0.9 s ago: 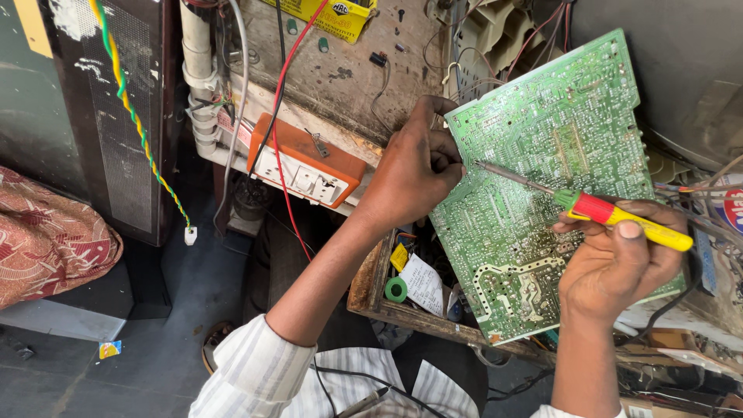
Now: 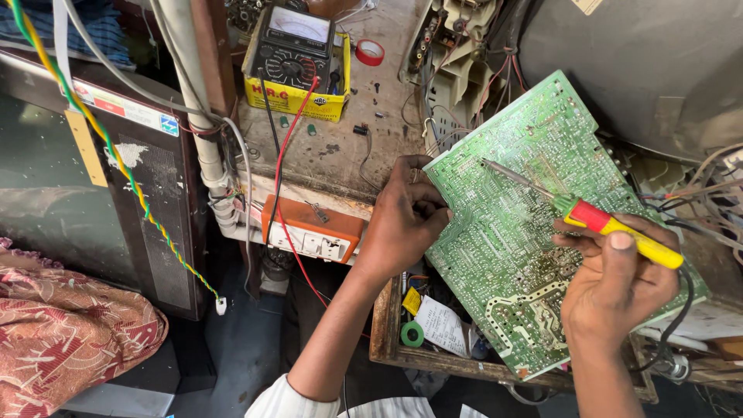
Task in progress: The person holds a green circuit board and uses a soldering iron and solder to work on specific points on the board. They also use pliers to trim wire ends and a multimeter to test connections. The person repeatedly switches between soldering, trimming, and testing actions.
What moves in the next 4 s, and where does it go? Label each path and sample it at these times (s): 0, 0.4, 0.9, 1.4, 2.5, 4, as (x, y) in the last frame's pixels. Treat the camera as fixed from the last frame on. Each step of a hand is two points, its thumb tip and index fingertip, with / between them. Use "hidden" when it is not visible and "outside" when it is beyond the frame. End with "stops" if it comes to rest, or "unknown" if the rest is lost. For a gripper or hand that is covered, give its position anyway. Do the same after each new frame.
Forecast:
yellow and red soldering iron: (589, 216) (577, 210) (569, 210) (576, 209) (561, 216) (573, 227)
left hand: (448, 213)/(428, 162) (448, 209)/(427, 163) (438, 198)/(427, 163) (437, 198)/(427, 162) (438, 198)/(428, 164) (441, 183)/(432, 167)
right hand: (619, 235)/(616, 226) (605, 229)/(605, 213) (601, 226)/(598, 214) (605, 227)/(602, 214) (593, 231)/(590, 218) (606, 245)/(601, 236)

